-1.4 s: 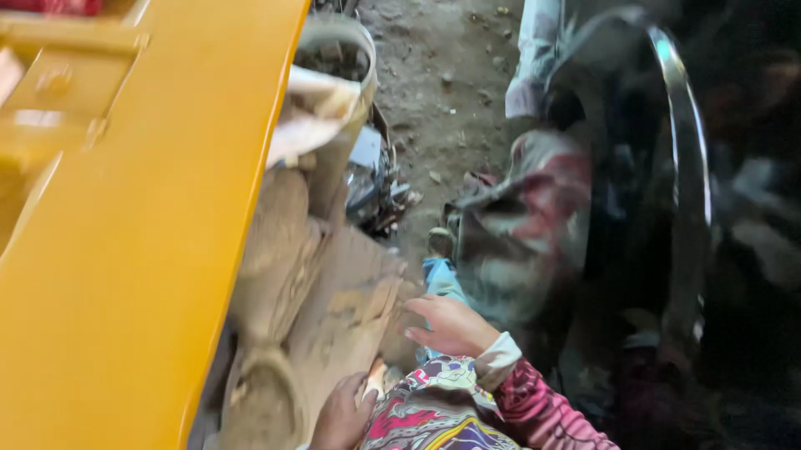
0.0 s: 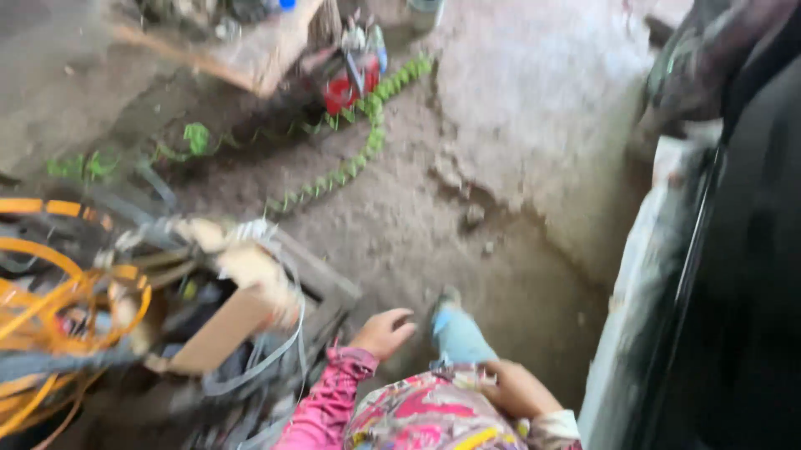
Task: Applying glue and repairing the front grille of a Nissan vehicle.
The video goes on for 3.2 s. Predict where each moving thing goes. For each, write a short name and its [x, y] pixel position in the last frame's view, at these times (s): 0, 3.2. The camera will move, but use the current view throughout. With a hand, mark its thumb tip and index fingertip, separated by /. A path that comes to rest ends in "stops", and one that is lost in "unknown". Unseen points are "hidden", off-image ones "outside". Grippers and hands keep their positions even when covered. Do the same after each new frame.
left hand: [412, 327]/[408, 313] outside
right hand: [480, 386]/[482, 367] outside

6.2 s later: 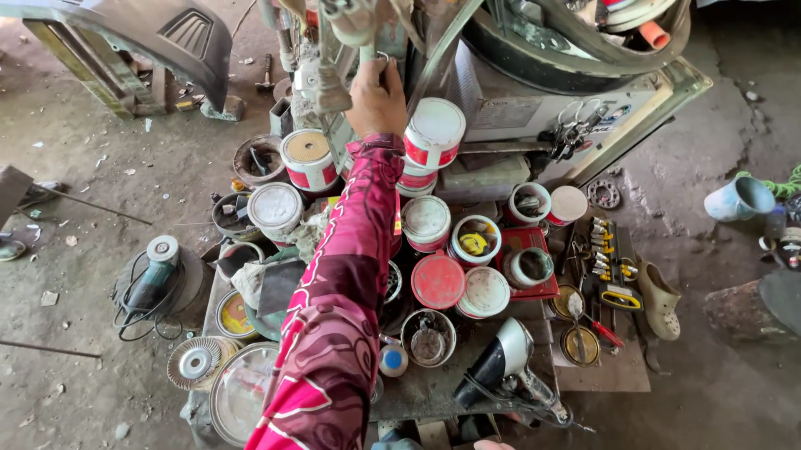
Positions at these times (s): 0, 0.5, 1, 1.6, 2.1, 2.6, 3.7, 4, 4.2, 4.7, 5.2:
left hand: [392, 60]/[386, 64] [433, 263]/[420, 265] outside outside outside outside outside outside outside outside outside

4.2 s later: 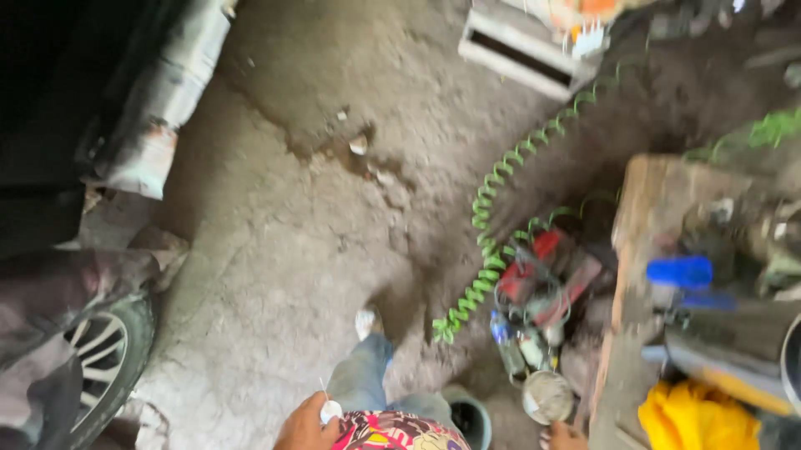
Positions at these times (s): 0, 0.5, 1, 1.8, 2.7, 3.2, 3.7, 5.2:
small white glue bottle with thin nozzle: [330, 410] [353, 90] outside outside outside outside outside outside
round shallow dish of whitish powder: [547, 397] [466, 75] outside outside outside outside outside outside
left hand: [336, 420]/[330, 399] [351, 101]/[351, 88] outside outside outside outside outside outside
right hand: [553, 413]/[547, 427] [490, 120]/[494, 127] outside outside outside outside outside outside

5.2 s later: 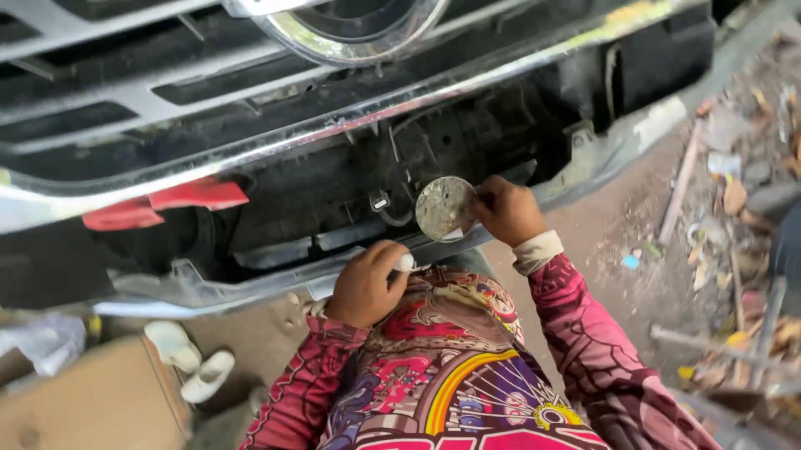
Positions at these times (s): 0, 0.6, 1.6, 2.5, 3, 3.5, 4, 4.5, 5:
small white glue bottle with thin nozzle: [403, 262] [434, 248] [606, 143] [670, 23] [675, 73] [505, 126] [498, 125] hidden hidden
round shallow dish of whitish powder: [447, 209] [459, 209] [480, 173] stops
left hand: [406, 273]/[404, 250] [441, 254]/[430, 234] [486, 160]/[480, 118] [466, 98]/[466, 45] [470, 97]/[472, 44] [467, 99]/[470, 46] [466, 96]/[468, 47] [466, 88]/[469, 42] [483, 78]/[497, 32]
right hand: [478, 202]/[482, 197] [489, 195]/[493, 189] [602, 172]/[602, 134] [663, 54]/[641, 9] [630, 87]/[622, 88] [533, 95]/[521, 116] [522, 107]/[501, 73] [518, 115]/[504, 96] [520, 108]/[502, 94]

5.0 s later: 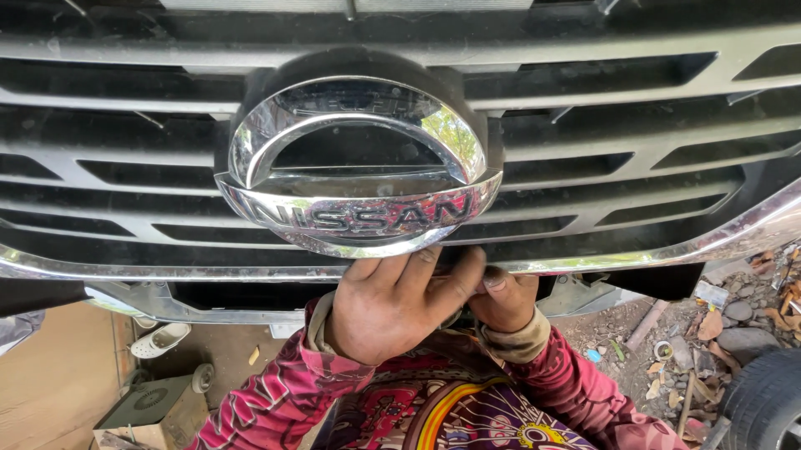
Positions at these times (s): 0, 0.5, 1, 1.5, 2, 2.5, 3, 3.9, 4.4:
left hand: [453, 281]/[477, 248] [457, 285]/[484, 252] [446, 283]/[459, 250] [437, 286]/[452, 246] [443, 275]/[455, 232] [439, 284]/[453, 257] [449, 297]/[455, 263] [433, 250]/[428, 221] [436, 247]/[429, 218]
right hand: [494, 277]/[486, 251] [499, 281]/[490, 230] [503, 283]/[488, 264] [505, 279]/[489, 259] [508, 278]/[488, 255] [503, 275]/[491, 265] [504, 277]/[488, 260] [489, 274]/[477, 276] [490, 274]/[477, 262]

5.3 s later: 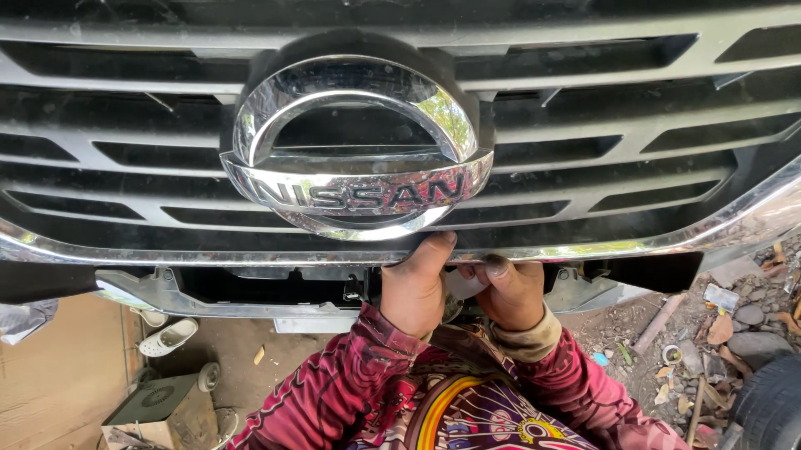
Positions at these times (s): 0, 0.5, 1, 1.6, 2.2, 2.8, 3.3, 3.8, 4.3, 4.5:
small white glue bottle with thin nozzle: [466, 283] [500, 364] [548, 372] [669, 285] [675, 276] [660, 272] [656, 274] [653, 275] [649, 274] [645, 272]
left hand: [448, 234]/[450, 218] [458, 235]/[443, 205] [464, 232]/[447, 201] [459, 231]/[443, 196] stops
right hand: [501, 265]/[486, 262] [523, 338]/[508, 292] [544, 397]/[533, 353] [663, 299]/[679, 261] [671, 280]/[690, 254] [658, 274]/[678, 251] [650, 276]/[671, 255] [647, 277]/[670, 254] [644, 276]/[668, 251] [640, 274]/[663, 246]

